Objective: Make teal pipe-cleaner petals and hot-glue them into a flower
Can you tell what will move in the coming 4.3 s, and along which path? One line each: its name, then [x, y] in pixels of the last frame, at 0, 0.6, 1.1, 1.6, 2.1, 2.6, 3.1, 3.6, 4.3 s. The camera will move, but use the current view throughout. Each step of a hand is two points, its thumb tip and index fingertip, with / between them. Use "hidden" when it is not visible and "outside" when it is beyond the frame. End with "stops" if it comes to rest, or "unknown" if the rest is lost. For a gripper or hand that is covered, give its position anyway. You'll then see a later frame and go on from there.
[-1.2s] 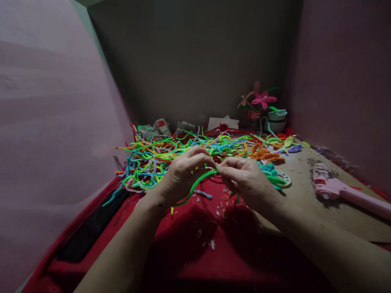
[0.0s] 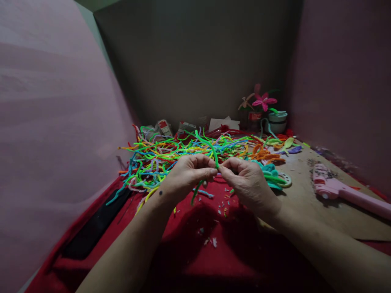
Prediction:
green pipe-cleaner petal: [218, 168] [215, 167] [215, 164] [209, 163] [214, 169] [215, 169] [219, 177] [213, 174] [215, 178]
left hand: [218, 173]/[216, 172] [214, 169]/[213, 175] [216, 168]/[214, 172] [212, 168]/[206, 174] [213, 168]/[209, 173] [211, 169]/[210, 174] [212, 167]/[210, 170] [210, 163]/[206, 167] [209, 158]/[209, 160]
right hand: [221, 169]/[221, 177] [218, 169]/[221, 179] [218, 170]/[219, 179] [215, 172]/[209, 155] [215, 170]/[213, 173] [215, 169]/[218, 173] [215, 172]/[219, 184] [208, 170]/[209, 175] [208, 176]/[209, 184]

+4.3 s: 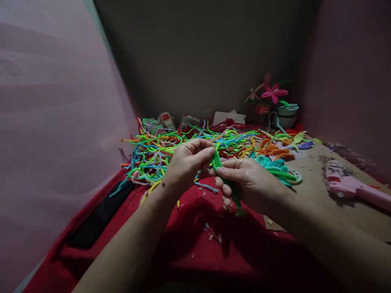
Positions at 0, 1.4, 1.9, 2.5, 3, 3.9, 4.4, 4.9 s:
green pipe-cleaner petal: [222, 173] [215, 162] [213, 161] [227, 173] [227, 175] [225, 161] [222, 166] [230, 157]
left hand: [217, 151]/[216, 153] [224, 159]/[218, 166] [220, 156]/[212, 167] [225, 174]/[229, 173] [221, 175]/[223, 180] [220, 166]/[218, 173] [222, 170]/[221, 181] [226, 161]/[227, 166]
right hand: [215, 170]/[216, 178] [220, 175]/[216, 180] [220, 174]/[216, 179] [227, 180]/[230, 190] [227, 177]/[233, 188] [230, 160]/[232, 152] [226, 168]/[226, 174] [232, 163]/[235, 161]

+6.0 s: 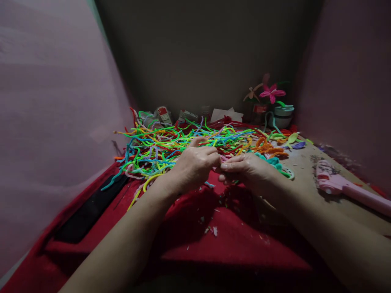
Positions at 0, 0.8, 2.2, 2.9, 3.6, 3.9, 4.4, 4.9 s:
green pipe-cleaner petal: [220, 165] [212, 149] [215, 157] [215, 160] [221, 167] [221, 170] [221, 168] [222, 172]
left hand: [218, 161]/[219, 165] [219, 151]/[217, 153] [214, 142]/[209, 152] [221, 152]/[214, 157] [220, 152]/[213, 159] [218, 155]/[213, 163] [217, 146]/[214, 151] [222, 154]/[216, 158]
right hand: [221, 166]/[220, 172] [221, 165]/[222, 176] [220, 169]/[220, 179] [218, 165]/[219, 178] [218, 168]/[222, 179] [216, 172]/[223, 182] [218, 168]/[223, 179] [217, 168]/[220, 175]

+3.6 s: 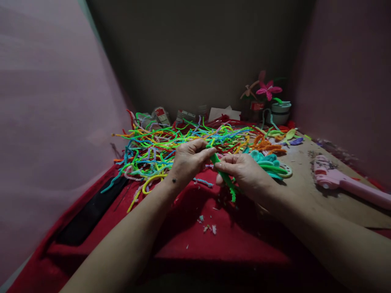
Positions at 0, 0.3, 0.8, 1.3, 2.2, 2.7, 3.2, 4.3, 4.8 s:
green pipe-cleaner petal: [219, 166] [218, 169] [219, 166] [220, 171] [211, 156] [209, 140] [257, 143] [260, 165] [260, 165]
left hand: [217, 151]/[210, 158] [215, 154]/[210, 162] [213, 145]/[211, 150] [218, 152]/[213, 157] [216, 152]/[210, 157] [217, 153]/[210, 157] [247, 160]/[240, 164] [187, 121]/[184, 124] [186, 142]/[183, 138]
right hand: [215, 167]/[219, 177] [214, 171]/[220, 181] [215, 167]/[221, 178] [214, 166]/[218, 174] [214, 169]/[214, 177] [208, 179]/[207, 186] [209, 205]/[209, 208] [200, 202]/[197, 212] [197, 207]/[196, 215]

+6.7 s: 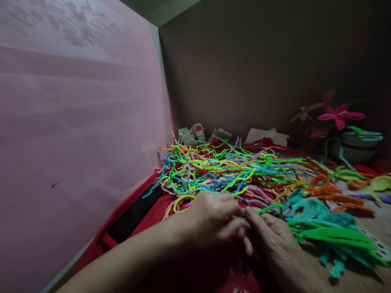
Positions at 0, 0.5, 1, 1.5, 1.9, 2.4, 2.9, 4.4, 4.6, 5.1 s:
long curved green pipe cleaner: [260, 212] [251, 221] [247, 226] [248, 226] [249, 223] [249, 223] [246, 225] [249, 226] [259, 208] [287, 185]
wavy green pipe cleaner: hidden hidden hidden hidden hidden hidden hidden hidden [220, 125] [250, 187]
green pipe cleaner: hidden hidden [175, 119] [185, 124] hidden hidden hidden hidden hidden hidden
left hand: [239, 213]/[240, 217] [188, 142]/[188, 141] [178, 114]/[179, 116] [188, 128]/[188, 128] [218, 156]/[215, 157] [214, 152]/[211, 153] [209, 144]/[208, 145] unknown
right hand: [243, 210]/[240, 232] [232, 222]/[230, 237] [231, 229]/[228, 246] [231, 229]/[227, 246] [230, 232]/[226, 246] [233, 232]/[230, 249] [231, 234]/[229, 248] [232, 228]/[231, 243] [245, 206]/[240, 214] [274, 182]/[272, 192]

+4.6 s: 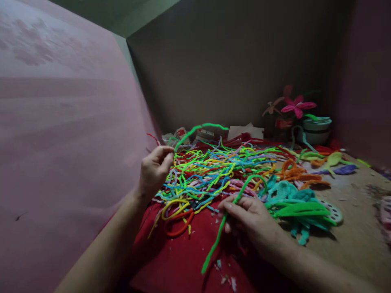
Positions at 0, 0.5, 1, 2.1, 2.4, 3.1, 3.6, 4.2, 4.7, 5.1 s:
long curved green pipe cleaner: [236, 200] [255, 175] [245, 188] [237, 199] [237, 199] [238, 199] [238, 201] [237, 204] stops
wavy green pipe cleaner: [195, 129] [229, 182] [219, 176] hidden hidden hidden hidden hidden hidden hidden
green pipe cleaner: hidden hidden hidden [179, 170] [172, 163] [136, 143] hidden hidden hidden hidden
left hand: [172, 156]/[175, 154] [207, 204]/[212, 205] [211, 186]/[208, 196] [178, 177]/[182, 179] [174, 178]/[181, 177] [153, 162]/[161, 159] [174, 163]/[177, 160] [169, 163]/[171, 160] [168, 193]/[168, 199] [163, 187]/[163, 190]
right hand: [223, 200]/[221, 209] [244, 174]/[244, 183] [233, 191]/[228, 196] [225, 208]/[224, 214] [225, 207]/[224, 212] [224, 208]/[226, 219] [225, 210]/[225, 219] [225, 213]/[223, 219] stops

